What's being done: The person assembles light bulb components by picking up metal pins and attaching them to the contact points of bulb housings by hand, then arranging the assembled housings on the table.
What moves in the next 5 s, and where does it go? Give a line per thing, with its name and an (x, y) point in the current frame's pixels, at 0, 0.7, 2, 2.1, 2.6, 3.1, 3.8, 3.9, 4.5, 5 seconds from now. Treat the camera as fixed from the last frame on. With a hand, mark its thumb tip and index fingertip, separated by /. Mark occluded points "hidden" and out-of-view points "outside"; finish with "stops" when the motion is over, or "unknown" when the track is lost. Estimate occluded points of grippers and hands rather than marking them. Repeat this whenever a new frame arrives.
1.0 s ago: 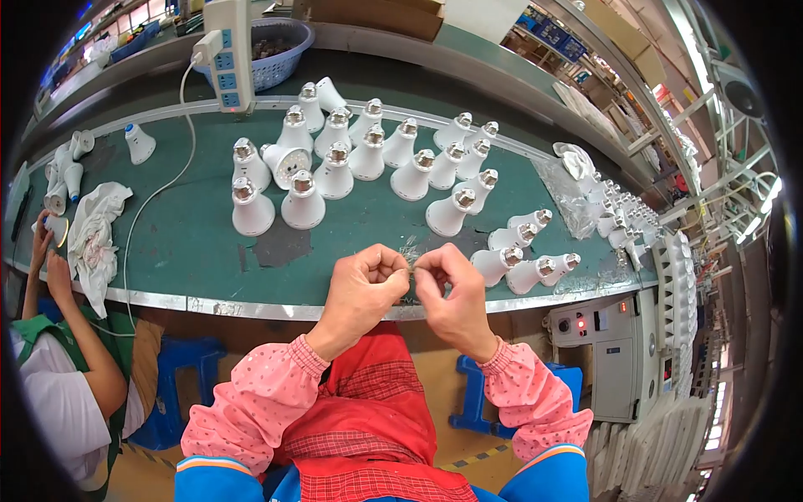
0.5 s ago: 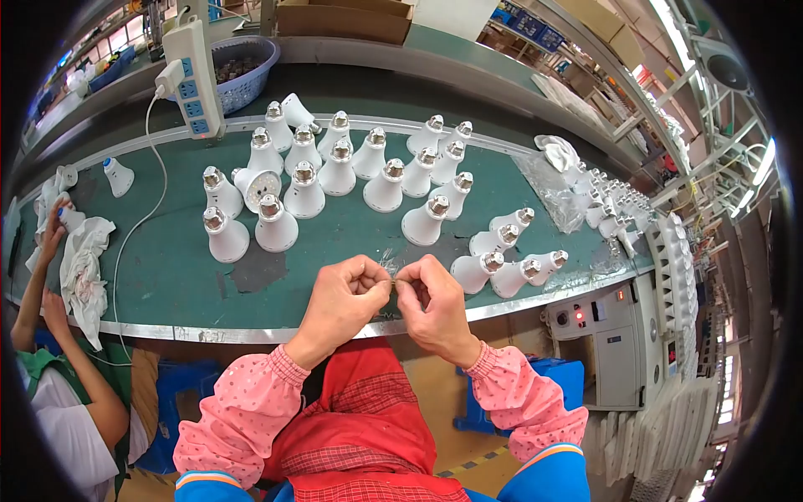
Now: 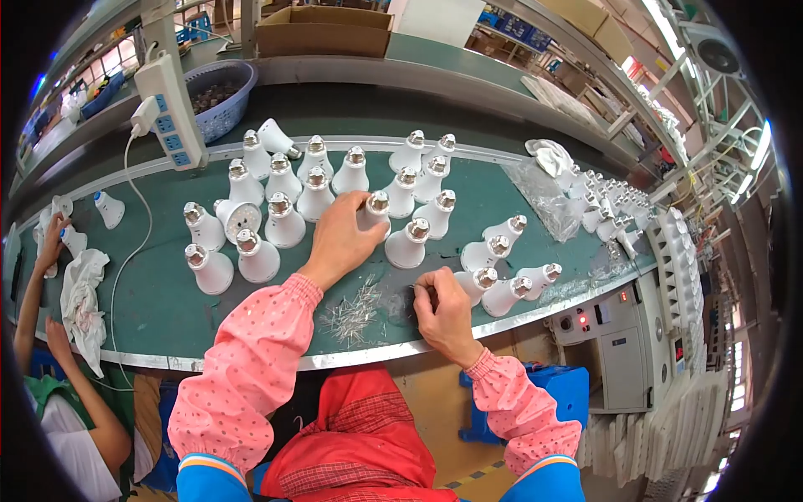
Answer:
white bulb housing with metal base: (373, 212) (401, 256) stops
small metal pin: (393, 280) (420, 240) (409, 238) (409, 239) (410, 239) (409, 240) hidden hidden hidden hidden
left hand: (383, 225)/(368, 198) (411, 271)/(403, 238) (408, 273)/(400, 242) (408, 274)/(400, 242) (407, 275)/(400, 243) (407, 275)/(400, 242) (411, 275)/(402, 241) stops
right hand: (420, 289)/(423, 286) (429, 248)/(431, 241) (408, 234)/(413, 234) (409, 233)/(413, 236) (412, 239)/(414, 237) (410, 238)/(412, 236) (411, 239)/(413, 237) (406, 229)/(405, 217) (207, 489)/(198, 456) outside/(227, 485)

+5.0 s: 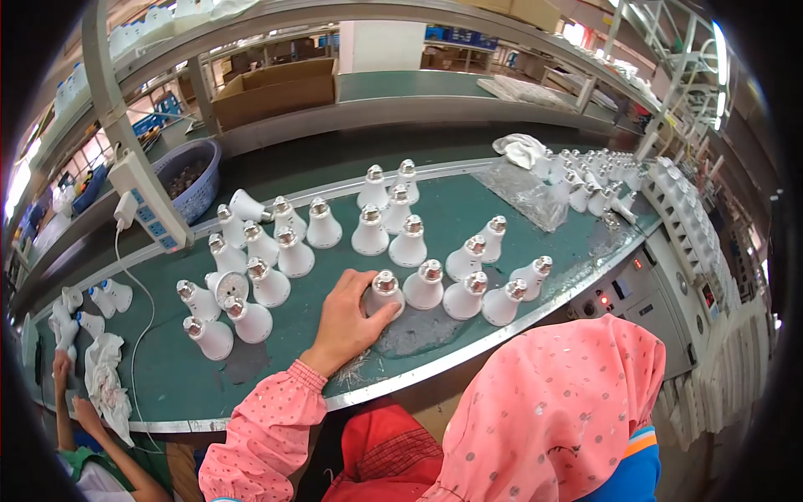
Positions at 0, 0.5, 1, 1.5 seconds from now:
right hand: outside outside outside (417, 420)/(418, 420)

